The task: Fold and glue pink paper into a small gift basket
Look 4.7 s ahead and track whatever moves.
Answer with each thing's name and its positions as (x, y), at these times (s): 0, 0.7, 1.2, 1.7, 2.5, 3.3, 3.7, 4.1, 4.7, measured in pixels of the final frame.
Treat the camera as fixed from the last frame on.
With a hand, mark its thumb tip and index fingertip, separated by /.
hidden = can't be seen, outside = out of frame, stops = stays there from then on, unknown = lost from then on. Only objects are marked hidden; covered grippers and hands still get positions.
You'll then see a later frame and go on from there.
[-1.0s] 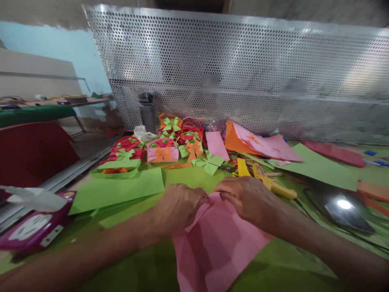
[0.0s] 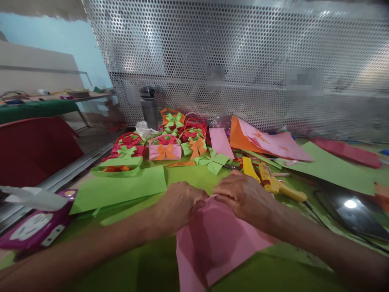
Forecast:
creased pink paper sheet: (216, 238) (214, 238) (222, 216) (198, 168) (193, 165) (195, 170) stops
left hand: (207, 201)/(198, 212) (209, 198)/(218, 177) (214, 193)/(220, 196) (208, 173)/(205, 186) (202, 171)/(203, 167) (208, 179)/(207, 175) (209, 178)/(208, 172) (206, 178)/(205, 171) (204, 175)/(207, 175)
right hand: (216, 196)/(216, 201) (219, 192)/(222, 204) (224, 186)/(224, 192) (208, 208)/(207, 201) (218, 173)/(216, 175) (215, 177)/(220, 189) (218, 172)/(225, 188) (216, 174)/(219, 188) (213, 194)/(204, 180)

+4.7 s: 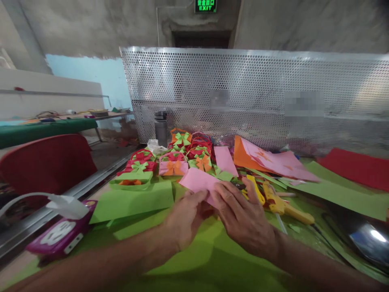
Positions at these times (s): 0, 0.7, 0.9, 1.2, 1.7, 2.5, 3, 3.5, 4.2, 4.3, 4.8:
creased pink paper sheet: (202, 183) (213, 238) (209, 249) (209, 258) (209, 256) (231, 274) (228, 266) (218, 253) (215, 266) (212, 263) (222, 271)
left hand: (212, 190)/(214, 190) (207, 200)/(213, 185) (210, 210)/(203, 217) (209, 213)/(193, 215) (192, 218)/(187, 215) (207, 227)/(199, 228) (196, 220)/(192, 223) (200, 214)/(194, 215) (205, 207)/(200, 211) (205, 200)/(205, 203) (212, 210)/(216, 193)
right hand: (220, 209)/(211, 195) (228, 197)/(244, 207) (223, 207)/(238, 214) (221, 211)/(239, 215) (227, 212)/(241, 217) (222, 220)/(237, 229) (224, 216)/(238, 220) (224, 215)/(238, 214) (228, 217)/(237, 221) (228, 218)/(236, 222) (222, 216)/(227, 226)

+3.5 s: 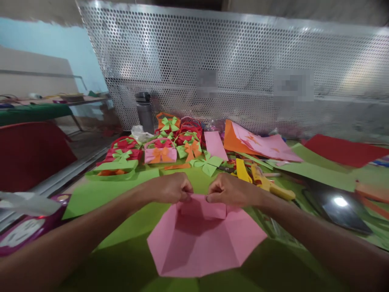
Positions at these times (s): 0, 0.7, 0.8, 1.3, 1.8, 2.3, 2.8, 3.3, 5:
creased pink paper sheet: (204, 235) (200, 249) (198, 246) (208, 251) (192, 236) (193, 224) stops
left hand: (186, 201)/(180, 202) (191, 194)/(187, 197) (191, 186)/(191, 189) (198, 196)/(203, 179) (195, 199)/(196, 207) (189, 190)/(187, 202) (191, 196)/(193, 202) (186, 199)/(192, 205) (188, 197)/(195, 201)
right hand: (211, 199)/(224, 198) (215, 201)/(223, 205) (215, 202)/(222, 205) (209, 200)/(214, 209) (206, 202)/(211, 205) (211, 192)/(212, 201) (211, 193)/(211, 201) (207, 199)/(210, 205) (205, 196)/(208, 205)

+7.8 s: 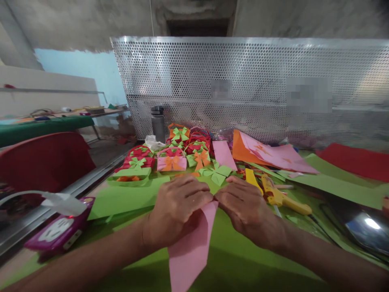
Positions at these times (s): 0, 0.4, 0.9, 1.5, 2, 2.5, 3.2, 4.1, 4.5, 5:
creased pink paper sheet: (192, 238) (191, 235) (193, 217) (194, 237) (199, 225) (197, 227) (197, 227) (204, 220) (208, 212) (210, 215)
left hand: (205, 204)/(216, 202) (203, 201)/(218, 205) (198, 194)/(207, 194) (204, 200)/(211, 203) (199, 189)/(207, 191) (199, 198)/(209, 195) (206, 207)/(213, 194) (200, 192)/(194, 198) (193, 186)/(189, 195) (186, 179)/(189, 186)
right hand: (223, 199)/(217, 208) (222, 198)/(219, 209) (220, 193)/(222, 204) (219, 202)/(218, 212) (222, 193)/(221, 202) (219, 195)/(220, 204) (218, 196)/(219, 205) (220, 193)/(219, 201) (224, 192)/(222, 196) (222, 192)/(216, 195)

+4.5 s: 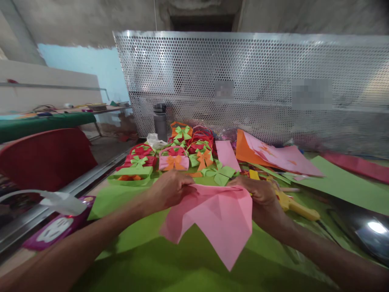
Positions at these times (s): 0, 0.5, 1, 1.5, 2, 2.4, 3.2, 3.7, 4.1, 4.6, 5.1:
creased pink paper sheet: (213, 216) (214, 218) (217, 201) (215, 206) (220, 226) (214, 244) (215, 250) (213, 248) (212, 236) (211, 237) (207, 241)
left hand: (196, 187)/(192, 196) (190, 180)/(192, 186) (186, 175)/(191, 177) (186, 183)/(188, 186) (192, 186)/(203, 175) (189, 198)/(191, 205) (192, 209)/(197, 211) (187, 206)/(190, 211) (185, 194)/(192, 198) (188, 195)/(191, 199) (184, 196)/(190, 200)
right hand: (230, 195)/(228, 199) (228, 195)/(222, 198) (240, 173)/(230, 166) (216, 209)/(224, 193) (233, 195)/(230, 201) (228, 216)/(226, 219) (232, 226)/(224, 222) (235, 230)/(222, 223) (231, 223)/(223, 215) (236, 223)/(225, 217) (229, 228)/(222, 224)

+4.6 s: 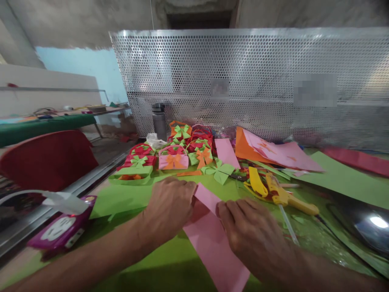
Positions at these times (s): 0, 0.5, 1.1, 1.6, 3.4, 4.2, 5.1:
creased pink paper sheet: (210, 233) (205, 237) (208, 233) (209, 237) (208, 195) (210, 206) (224, 241)
left hand: (187, 193)/(190, 196) (183, 194)/(189, 197) (185, 201)/(188, 195) (183, 201)/(198, 181) (192, 173)/(194, 182) (192, 176)/(194, 185) (193, 190)/(183, 195)
right hand: (234, 218)/(223, 214) (227, 224)/(220, 220) (232, 219)/(223, 219) (233, 219)/(225, 219) (231, 181)/(228, 167) (222, 188)/(219, 172) (221, 205)/(229, 208)

